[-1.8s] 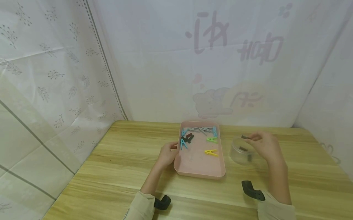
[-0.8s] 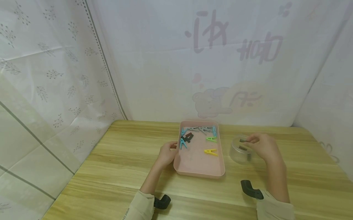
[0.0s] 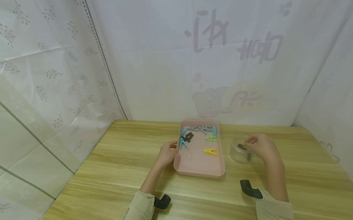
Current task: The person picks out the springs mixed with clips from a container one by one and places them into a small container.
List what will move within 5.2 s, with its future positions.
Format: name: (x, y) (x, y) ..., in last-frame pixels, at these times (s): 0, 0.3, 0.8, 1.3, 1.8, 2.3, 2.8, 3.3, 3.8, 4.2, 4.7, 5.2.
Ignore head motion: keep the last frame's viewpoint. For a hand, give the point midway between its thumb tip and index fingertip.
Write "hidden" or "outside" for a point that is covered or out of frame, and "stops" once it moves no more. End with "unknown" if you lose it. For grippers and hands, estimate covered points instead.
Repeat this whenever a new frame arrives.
small dark spring: (241, 145) (245, 156) (245, 156) (245, 156) (245, 156) (245, 156) hidden hidden hidden hidden hidden hidden
right hand: (252, 144) (252, 143) (252, 142) (247, 140) (242, 140) (240, 138) (239, 138) (236, 137) (232, 135) (229, 133) (224, 132) (220, 131)

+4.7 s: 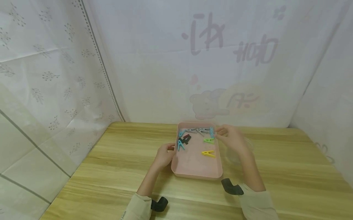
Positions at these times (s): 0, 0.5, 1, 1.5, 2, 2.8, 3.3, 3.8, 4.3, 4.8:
right hand: (221, 134) (217, 132) (215, 133) (212, 133) (209, 135) (207, 136) (204, 136) (201, 137) stops

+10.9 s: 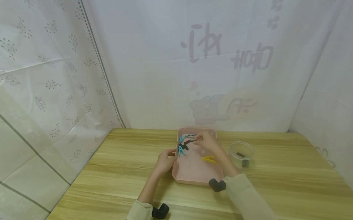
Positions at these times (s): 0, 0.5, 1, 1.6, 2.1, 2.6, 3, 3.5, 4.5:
small dark spring: (192, 141) (193, 141) (194, 142) (195, 142) (197, 142) (198, 143) (198, 144) (199, 144) (202, 143)
right hand: (200, 143) (201, 143) (202, 144) (203, 144) (204, 144) (206, 145) (207, 146) (207, 146) (210, 146)

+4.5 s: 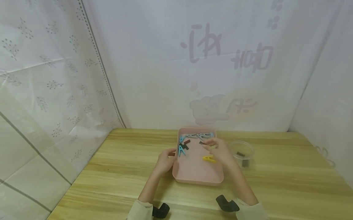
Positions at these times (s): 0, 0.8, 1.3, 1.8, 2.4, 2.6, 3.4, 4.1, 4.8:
small dark spring: (202, 143) (204, 142) (207, 142) (209, 141) (213, 140) (215, 140) (221, 139) (226, 139) (231, 139)
right hand: (210, 146) (212, 144) (215, 144) (218, 144) (222, 143) (223, 142) (229, 142) (235, 142) (240, 142)

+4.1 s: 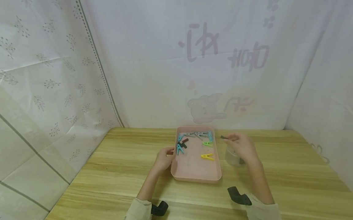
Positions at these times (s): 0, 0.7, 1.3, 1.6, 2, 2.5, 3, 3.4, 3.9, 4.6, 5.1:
small dark spring: (223, 137) (228, 137) (232, 138) (233, 138) (235, 140) (236, 141) (238, 143) (237, 145) (235, 148) hidden hidden
right hand: (233, 140) (237, 140) (241, 140) (243, 141) (244, 142) (246, 144) (249, 145) (248, 147) (247, 145) stops

